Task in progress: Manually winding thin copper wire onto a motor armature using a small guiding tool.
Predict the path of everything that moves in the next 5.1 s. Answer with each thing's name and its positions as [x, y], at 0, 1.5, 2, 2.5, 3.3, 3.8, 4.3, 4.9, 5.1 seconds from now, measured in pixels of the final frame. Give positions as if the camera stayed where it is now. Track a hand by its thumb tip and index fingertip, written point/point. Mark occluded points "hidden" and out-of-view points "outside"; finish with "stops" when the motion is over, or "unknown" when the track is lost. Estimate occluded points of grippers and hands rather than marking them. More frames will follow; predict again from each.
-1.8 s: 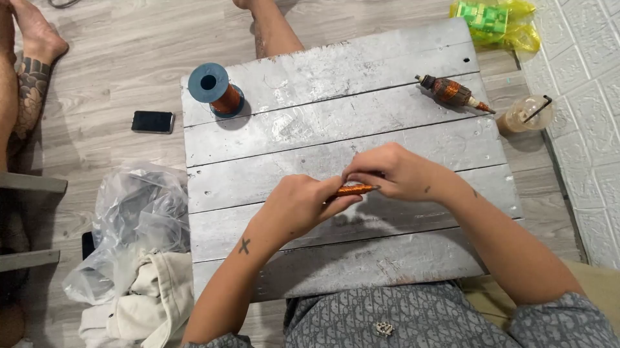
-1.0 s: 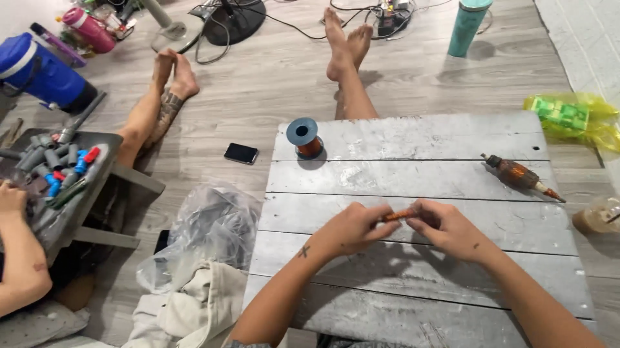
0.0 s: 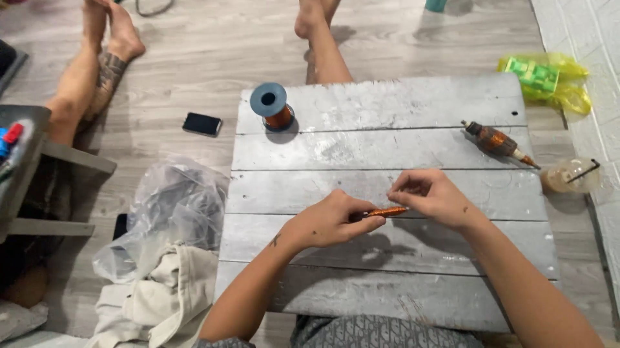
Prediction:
thin rod wrapped in copper wire: [384, 212] [384, 216] [368, 186] [374, 190] [384, 211] [374, 193] [378, 190] [371, 191] [371, 185]
left hand: [377, 217]/[373, 227] [375, 223]/[369, 224] [363, 194]/[360, 196] [367, 199]/[365, 200] [377, 216]/[374, 218] [368, 202]/[364, 202] [374, 198]/[373, 203] [365, 199]/[362, 200] [367, 194]/[362, 201]
right hand: [394, 197]/[392, 196] [391, 183]/[388, 181] [388, 206]/[384, 202] [385, 199]/[395, 204] [386, 194]/[385, 193] [384, 204]/[382, 200] [387, 197]/[387, 200] [384, 204]/[381, 200] [384, 202]/[386, 202]

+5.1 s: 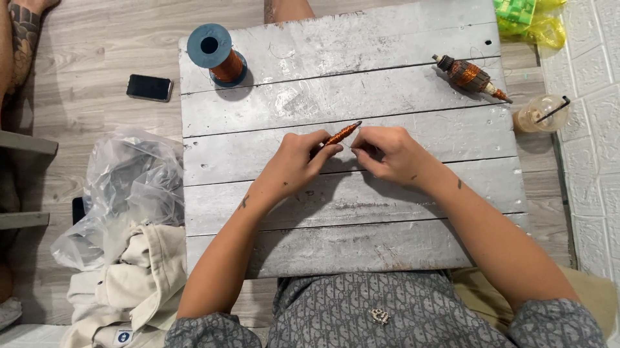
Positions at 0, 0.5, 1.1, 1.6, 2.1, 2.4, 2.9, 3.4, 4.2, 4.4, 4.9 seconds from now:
thin rod wrapped in copper wire: [340, 135] [339, 139] [335, 145] [352, 178] [335, 136] [345, 174] [333, 144] [328, 141] [337, 149] [337, 149] [339, 144]
plastic iced coffee cup with straw: [541, 115] [541, 115] [541, 115] [541, 115] [541, 115] [541, 115] [541, 115] [541, 115] [572, 104] outside [495, 274]
left hand: [336, 146]/[332, 154] [333, 149]/[328, 157] [327, 153]/[328, 164] [343, 179]/[347, 185] [339, 145]/[330, 149] [342, 180]/[334, 183] [338, 150]/[319, 160] [332, 149]/[316, 154] [338, 156]/[319, 157] [337, 157]/[319, 157] [340, 152]/[322, 154]
right hand: [355, 153]/[357, 153] [355, 161]/[358, 164] [354, 151]/[353, 149] [361, 143]/[359, 144] [351, 149]/[350, 149] [349, 154]/[351, 150] [357, 151]/[353, 148] [523, 109]/[609, 81] [541, 117]/[615, 72] [593, 147]/outside [482, 288]/[486, 278]

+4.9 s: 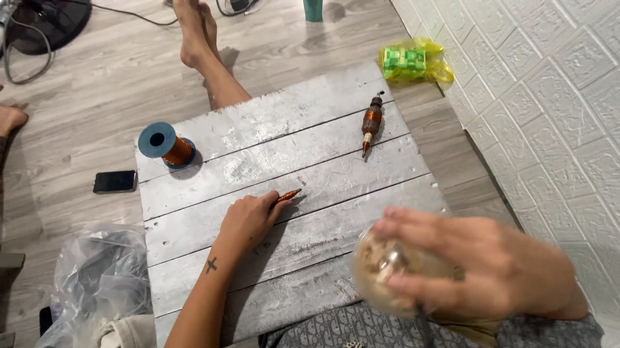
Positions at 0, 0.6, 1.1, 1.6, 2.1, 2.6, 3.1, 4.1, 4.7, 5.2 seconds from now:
thin rod wrapped in copper wire: [286, 196] [279, 190] [280, 190] [281, 192] [279, 193] [271, 186] [265, 184] [287, 217] [263, 196] [274, 202]
plastic iced coffee cup with straw: [399, 271] [380, 300] [387, 293] [458, 148] [446, 119] [439, 130] [436, 130] [422, 130] stops
left hand: [287, 203]/[274, 208] [280, 194]/[272, 201] [281, 195]/[269, 200] [282, 198]/[266, 205] [281, 199]/[266, 201] [276, 191]/[267, 202] [269, 189]/[267, 203] [290, 220]/[271, 237] [258, 208]/[261, 220] [275, 203]/[274, 216]
right hand: [401, 288]/[386, 274] [463, 328]/[434, 332] [437, 330]/[425, 324] [455, 175]/[473, 104] [437, 119]/[473, 77] [437, 130]/[463, 92] [349, 115]/[354, 70] [282, 202]/[284, 203] [282, 199]/[279, 197] [284, 206]/[290, 203]

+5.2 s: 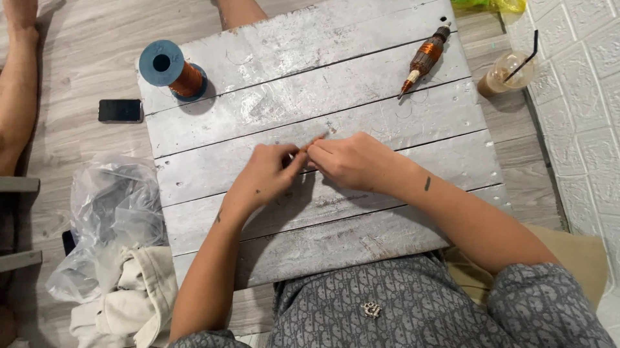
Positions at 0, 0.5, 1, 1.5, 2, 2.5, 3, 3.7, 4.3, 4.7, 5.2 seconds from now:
thin rod wrapped in copper wire: [301, 152] [318, 181] [279, 130] [288, 130] [300, 162] [320, 187] [290, 133] [286, 139] [267, 132] [294, 161] [261, 122]
motor armature with copper windings: [425, 58] [425, 58] [425, 58] [425, 58] [426, 55] [427, 55] [426, 58] [424, 59] [426, 66] [426, 53] [425, 45]
left hand: [303, 153]/[300, 167] [301, 189]/[300, 205] [270, 153]/[279, 164] [279, 150]/[284, 162] [294, 165]/[291, 181] [305, 187]/[297, 201] [284, 150]/[286, 166] [280, 159]/[277, 178] [260, 149]/[257, 170] [288, 168]/[287, 182] [258, 137]/[260, 157]
right hand: [313, 159]/[320, 155] [323, 151]/[321, 149] [313, 156]/[316, 160] [310, 160]/[313, 163] [305, 162]/[315, 162] [311, 155]/[315, 155] [307, 145]/[312, 151] [306, 153]/[309, 154] [303, 176]/[305, 176] [303, 165]/[307, 164] [307, 156]/[310, 160]

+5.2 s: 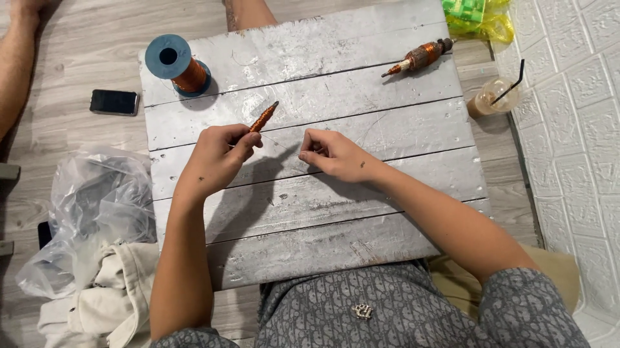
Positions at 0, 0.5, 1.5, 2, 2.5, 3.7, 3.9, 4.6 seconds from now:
thin rod wrapped in copper wire: [262, 119] [292, 166] [293, 168] [285, 131] [314, 175] [282, 130] [274, 145] [288, 142]
left hand: [257, 133]/[258, 153] [286, 173]/[282, 184] [282, 178]/[273, 197] [278, 145]/[273, 164] [297, 180]/[284, 205] [274, 139]/[268, 168] [273, 160]/[263, 185] [284, 152]/[280, 177]
right hand: [304, 156]/[307, 160] [303, 176]/[305, 176] [294, 165]/[292, 164] [296, 162]/[296, 161] [303, 151]/[306, 150] [300, 158]/[301, 160] stops

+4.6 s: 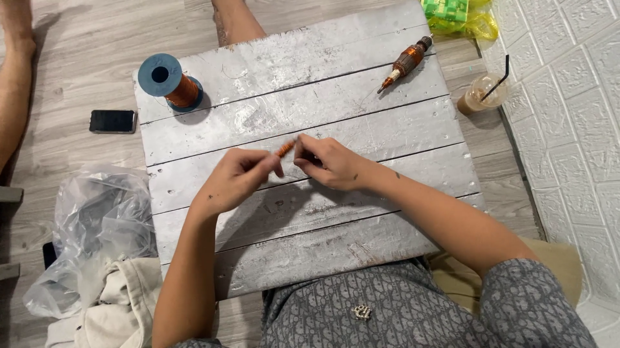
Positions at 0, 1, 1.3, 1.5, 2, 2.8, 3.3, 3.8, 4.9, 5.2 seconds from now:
thin rod wrapped in copper wire: [284, 150] [306, 186] [284, 159] [287, 140] [293, 162] [290, 140] [312, 170] [291, 134] [288, 129] [286, 122]
motor armature with copper windings: [408, 61] [408, 61] [408, 61] [408, 61] [408, 61] [408, 61] [395, 74] [380, 86] [380, 86] [375, 94]
left hand: [280, 160]/[277, 184] [297, 191]/[289, 206] [281, 165]/[277, 179] [285, 151]/[281, 167] [293, 167]/[287, 178] [284, 153]/[281, 164] [304, 172]/[300, 186] [288, 145]/[287, 157] [286, 136]/[287, 140] [284, 129]/[284, 141]
right hand: [298, 163]/[301, 164] [300, 159]/[301, 156] [297, 164]/[300, 162] [303, 155]/[301, 153] [301, 158]/[299, 158] [302, 155]/[301, 153] [311, 138]/[313, 140] [309, 146]/[308, 146] [375, 106]/[358, 83] [378, 110]/[362, 82]

